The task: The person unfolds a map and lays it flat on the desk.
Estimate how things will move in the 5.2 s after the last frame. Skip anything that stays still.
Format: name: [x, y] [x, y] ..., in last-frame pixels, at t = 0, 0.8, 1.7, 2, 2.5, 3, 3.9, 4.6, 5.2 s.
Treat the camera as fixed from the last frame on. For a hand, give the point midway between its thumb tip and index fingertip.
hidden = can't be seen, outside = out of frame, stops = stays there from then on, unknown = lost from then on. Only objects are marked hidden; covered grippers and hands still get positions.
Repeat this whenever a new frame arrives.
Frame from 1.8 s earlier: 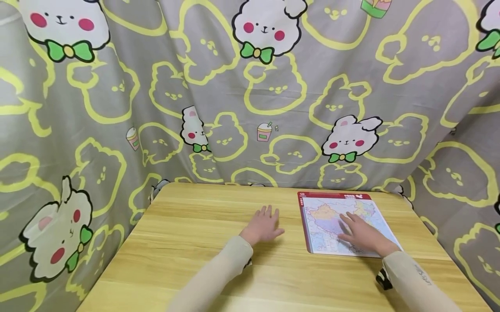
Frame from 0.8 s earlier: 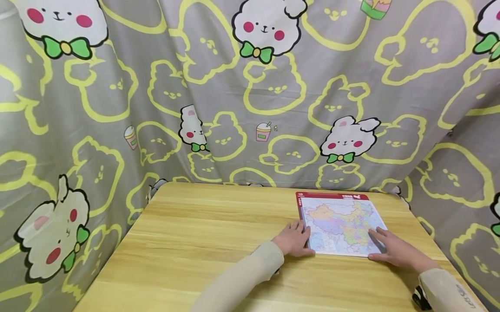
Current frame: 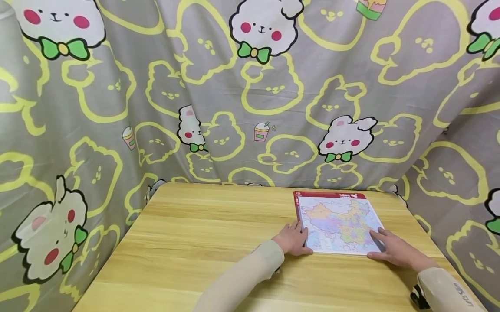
folding colorful map with red border: [341, 223] [325, 222] [309, 222] [303, 221] [293, 222] [286, 223] [275, 224] [268, 223] [267, 223]
right hand: [372, 246] [358, 247] [341, 247] [336, 246] [325, 246] [319, 246] [306, 247] [298, 248] [297, 248]

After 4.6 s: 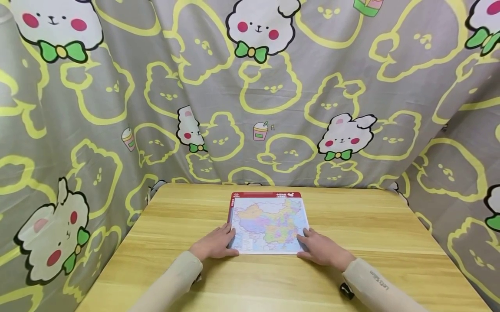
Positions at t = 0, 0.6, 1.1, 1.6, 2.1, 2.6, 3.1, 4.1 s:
left hand: [237, 244] [238, 243] [239, 247] [242, 253] [247, 258] [252, 264] [256, 265] [262, 268]
right hand: [298, 247] [297, 247] [299, 245] [303, 242] [304, 240] [306, 238] [306, 236] [306, 234]

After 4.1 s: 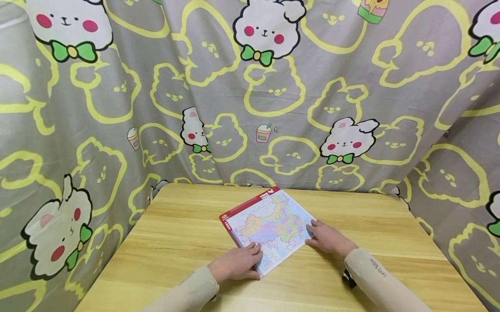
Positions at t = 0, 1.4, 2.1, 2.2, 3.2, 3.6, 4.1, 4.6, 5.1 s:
left hand: [264, 269] [269, 263] [239, 236] [239, 236] [237, 236] [237, 236] [238, 238] [237, 240] [238, 242]
right hand: [308, 236] [307, 228] [294, 257] [293, 259] [285, 268] [280, 270] [281, 268] [286, 266] [290, 264]

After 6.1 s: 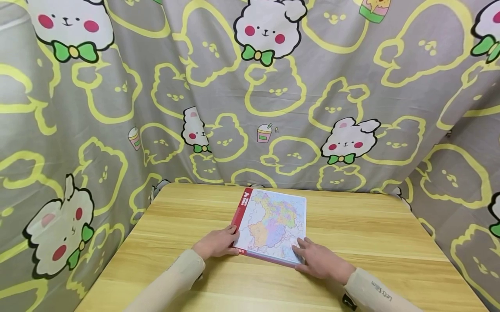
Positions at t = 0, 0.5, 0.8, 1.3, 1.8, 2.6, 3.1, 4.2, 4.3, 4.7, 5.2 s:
right hand: [295, 260] [296, 256] [296, 252] [298, 248] [299, 246] [297, 246] [274, 245] [248, 245] [248, 244] [250, 244] [252, 241]

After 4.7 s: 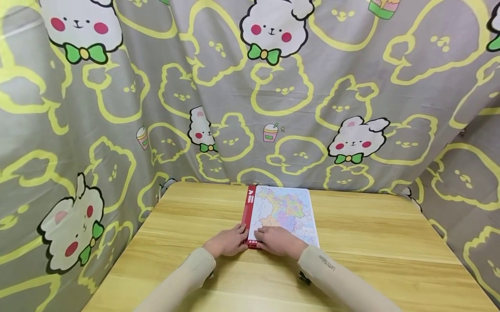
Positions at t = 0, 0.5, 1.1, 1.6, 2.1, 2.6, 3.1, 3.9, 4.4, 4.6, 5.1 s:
folding colorful map with red border: [279, 217] [280, 217] [284, 215] [286, 212] [286, 213] [287, 212] [285, 210] [285, 206] stops
left hand: [248, 240] [249, 241] [252, 240] [250, 242] [243, 242] [237, 242] [230, 241] [219, 239] [213, 239] [210, 239] [204, 238]
right hand: [256, 243] [258, 241] [266, 236] [275, 233] [285, 230] [292, 230] [302, 226] [318, 223] [323, 224] [325, 225] [329, 227]

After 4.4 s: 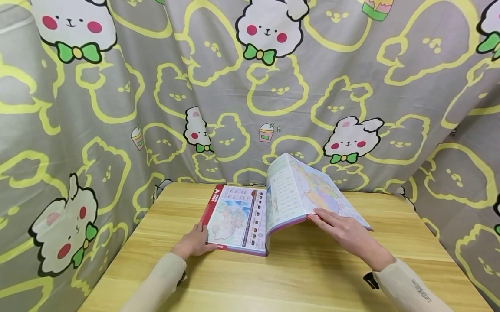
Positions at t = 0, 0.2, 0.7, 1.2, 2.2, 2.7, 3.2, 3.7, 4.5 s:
folding colorful map with red border: [282, 205] [282, 204] [283, 206] [281, 208] [282, 211] [280, 214] stops
left hand: [209, 239] [206, 240] [200, 239] [195, 237] [190, 235] stops
right hand: [318, 223] [320, 224] [324, 226] [327, 228] [331, 237] [328, 245] [325, 249] [323, 252] [326, 253]

